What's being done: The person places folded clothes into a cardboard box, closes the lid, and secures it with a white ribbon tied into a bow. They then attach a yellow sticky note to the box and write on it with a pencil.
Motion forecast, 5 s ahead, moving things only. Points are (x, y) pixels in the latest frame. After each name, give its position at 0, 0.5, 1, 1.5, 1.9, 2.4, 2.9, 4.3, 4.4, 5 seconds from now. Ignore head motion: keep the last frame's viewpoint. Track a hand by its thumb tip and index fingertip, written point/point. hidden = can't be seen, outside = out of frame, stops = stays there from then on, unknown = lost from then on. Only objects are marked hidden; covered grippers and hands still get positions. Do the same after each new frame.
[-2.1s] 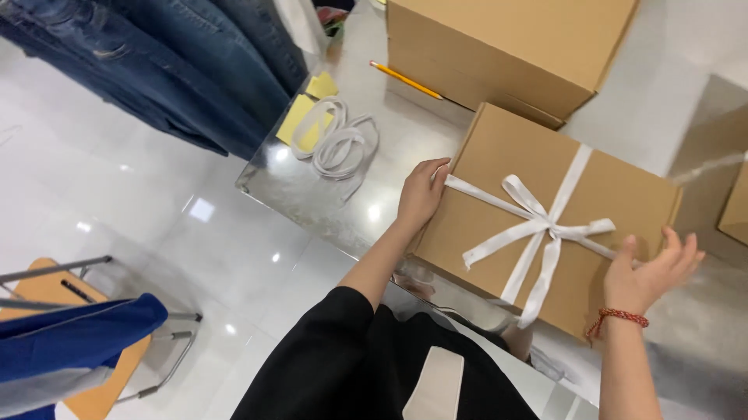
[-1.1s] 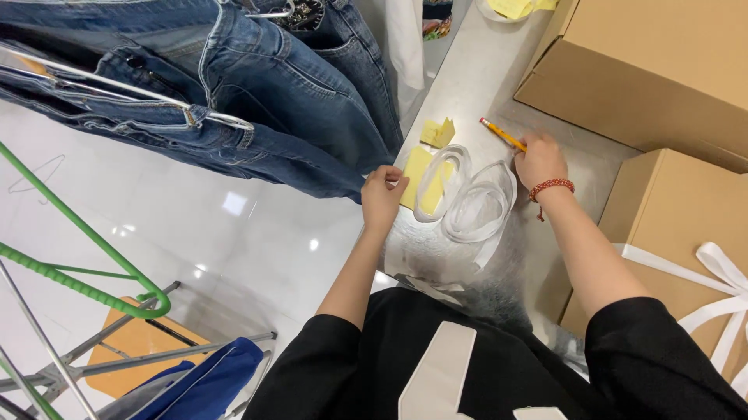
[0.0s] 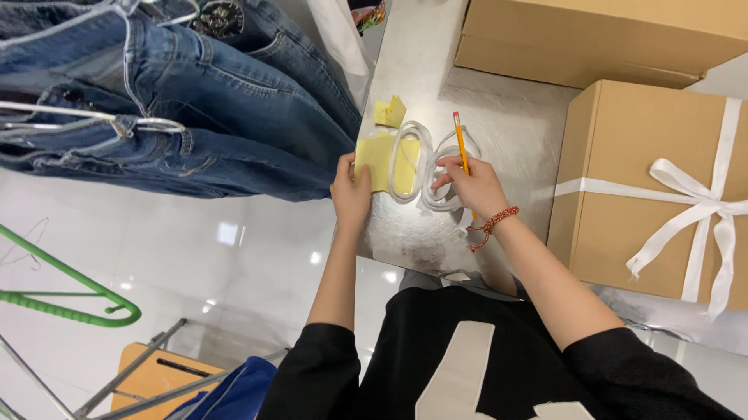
yellow pencil with pink eraser: (464, 161) (532, 190) outside outside outside outside outside outside stops
yellow sticky note: (375, 162) (561, 220) outside outside outside outside outside outside outside outside
left hand: (362, 168)/(359, 158) (549, 213)/(548, 209) outside outside outside outside outside outside stops
right hand: (450, 166)/(437, 165) (535, 198)/(527, 212) outside outside outside outside outside outside outside outside

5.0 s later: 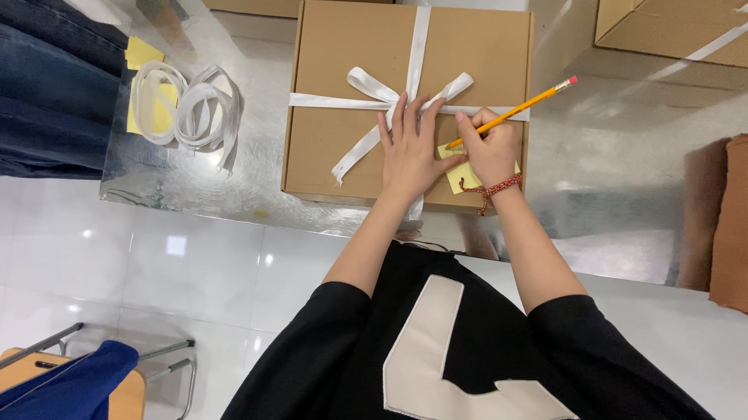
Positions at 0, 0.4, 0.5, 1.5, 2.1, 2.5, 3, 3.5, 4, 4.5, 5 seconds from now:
yellow pencil with pink eraser: (511, 113) (514, 113) (514, 112) (520, 110) (532, 108) (536, 107) (539, 109) (542, 105) (548, 108) stops
left hand: (466, 161)/(444, 97) (466, 161)/(443, 102) (466, 162)/(443, 102) (464, 162)/(443, 105) (465, 160)/(444, 105) (465, 161)/(446, 112) (465, 159)/(446, 112) (465, 159)/(447, 119) stops
right hand: (462, 116)/(467, 137) (467, 114)/(471, 137) (467, 114)/(471, 136) (477, 109)/(481, 134) (488, 107)/(489, 132) (494, 106)/(493, 131) (496, 103)/(496, 129) (500, 103)/(499, 129) (508, 101)/(504, 128) (512, 102)/(508, 131) (516, 100)/(511, 129)

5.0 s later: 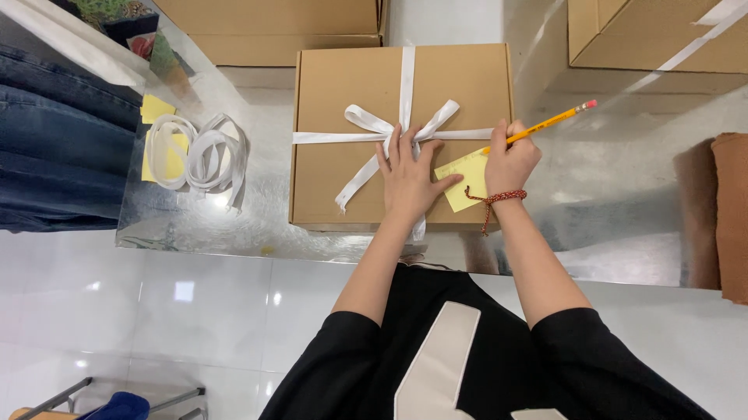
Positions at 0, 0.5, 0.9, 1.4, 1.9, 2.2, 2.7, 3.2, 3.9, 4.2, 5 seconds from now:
yellow pencil with pink eraser: (538, 127) (497, 133) (501, 131) (509, 132) (512, 129) (526, 132) (509, 151) (468, 81) (449, 78) (446, 80) (428, 77)
yellow sticky note: (469, 180) (468, 186) (466, 184) (464, 183) (465, 182) (467, 183) (445, 146) (397, 78) (365, 66) (394, 90) (402, 100)
left hand: (460, 180)/(440, 145) (463, 185)/(439, 139) (462, 185)/(440, 145) (460, 183)/(440, 154) (460, 182)/(437, 164) (448, 171)/(436, 167) (421, 130)/(414, 124) (385, 79)/(350, 50) (357, 64)/(347, 51) (381, 77)/(376, 78) (393, 87)/(384, 86)
right hand: (503, 121)/(502, 147) (454, 141)/(463, 163) (460, 141)/(467, 162) (468, 136)/(473, 159) (473, 134)/(478, 159) (483, 128)/(481, 151) (474, 123)/(476, 116) (421, 57)/(422, 51) (430, 48)/(425, 44) (433, 49)/(427, 46) (410, 66)/(421, 47)

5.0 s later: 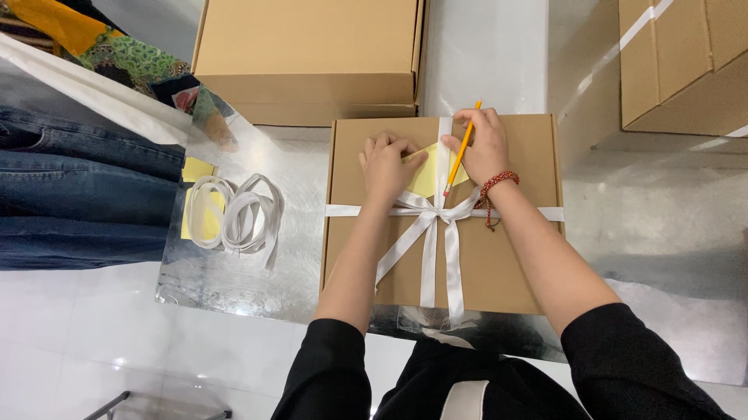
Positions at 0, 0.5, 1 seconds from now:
left hand: (425, 158)/(416, 156) (424, 148)/(403, 122) (405, 184)/(372, 132)
right hand: (443, 136)/(456, 118) (441, 141)/(460, 122) (448, 162)/(463, 125)

